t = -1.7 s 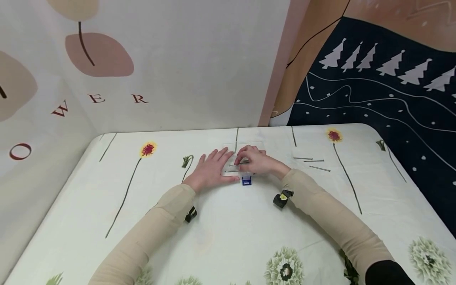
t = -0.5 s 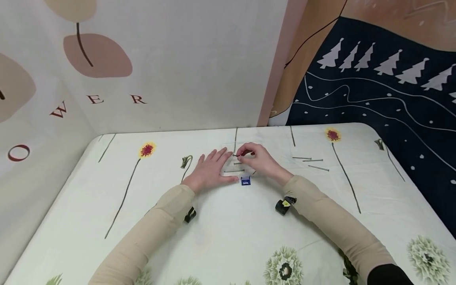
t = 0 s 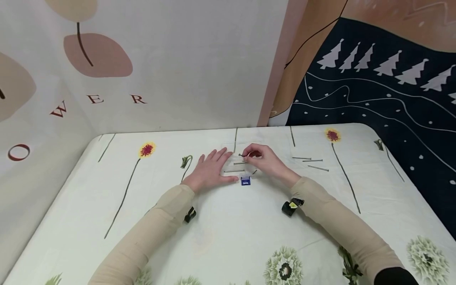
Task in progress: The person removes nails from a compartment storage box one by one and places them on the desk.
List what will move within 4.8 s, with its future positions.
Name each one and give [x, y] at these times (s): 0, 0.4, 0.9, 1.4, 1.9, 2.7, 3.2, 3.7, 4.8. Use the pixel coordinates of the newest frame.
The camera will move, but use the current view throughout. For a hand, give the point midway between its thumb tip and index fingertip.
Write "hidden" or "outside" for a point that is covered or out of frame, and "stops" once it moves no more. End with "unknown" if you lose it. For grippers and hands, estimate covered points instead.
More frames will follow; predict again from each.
long metal nail: [247, 156] [251, 158] [260, 159] [272, 161] [283, 165] [302, 166] [311, 165] [311, 160] hidden
right hand: [237, 157] [241, 159] [251, 160] [263, 162] [274, 167] [293, 169] [302, 167] [301, 161] [285, 153]

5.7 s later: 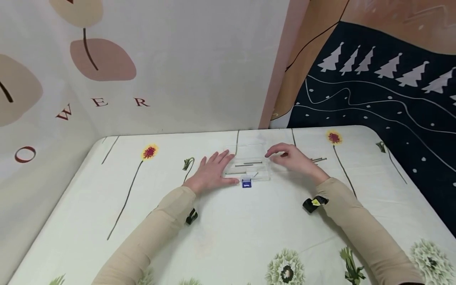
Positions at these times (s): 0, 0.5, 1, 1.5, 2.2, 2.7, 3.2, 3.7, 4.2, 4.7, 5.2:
right hand: [263, 157] [249, 160] [239, 161] [237, 167] [236, 171] [233, 172] [230, 171] [229, 173] [227, 170] [227, 165] [233, 161]

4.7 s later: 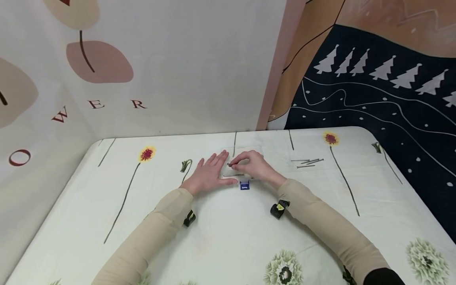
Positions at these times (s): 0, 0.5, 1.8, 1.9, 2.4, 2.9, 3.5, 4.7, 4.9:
long metal nail: [236, 165] [241, 160] [268, 156] [270, 156] [285, 160] [296, 157] [308, 160] [315, 160] [314, 160]
right hand: [225, 166] [231, 163] [261, 155] [263, 154] [280, 150] [296, 149] [310, 154] [313, 160] [309, 158]

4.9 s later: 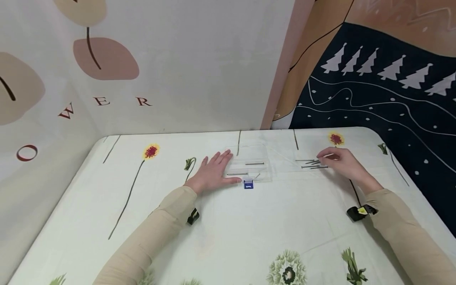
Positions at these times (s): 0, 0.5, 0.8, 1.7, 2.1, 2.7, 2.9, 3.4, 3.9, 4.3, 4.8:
right hand: [314, 158] [291, 158] [277, 160] [258, 167] [255, 168] [253, 169] [252, 167] [254, 170] [254, 171] stops

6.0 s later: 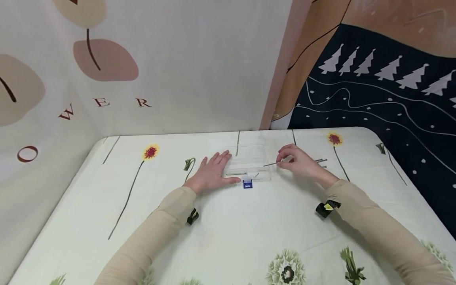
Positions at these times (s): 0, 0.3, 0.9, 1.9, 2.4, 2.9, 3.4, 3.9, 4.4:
long metal nail: [272, 164] [284, 164] [301, 162] [316, 160] [317, 162] [313, 164] [309, 165] stops
right hand: [272, 164] [284, 162] [299, 160] [317, 159] [319, 161] [312, 162] [304, 163] [285, 164] [269, 164]

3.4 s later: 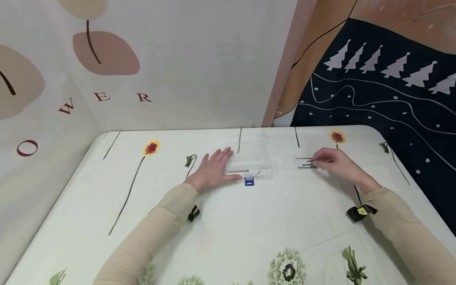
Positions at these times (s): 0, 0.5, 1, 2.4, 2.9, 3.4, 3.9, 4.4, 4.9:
right hand: [307, 161] [288, 162] [271, 162] [243, 170] [237, 177] [238, 180] [237, 180] [236, 177] [235, 176]

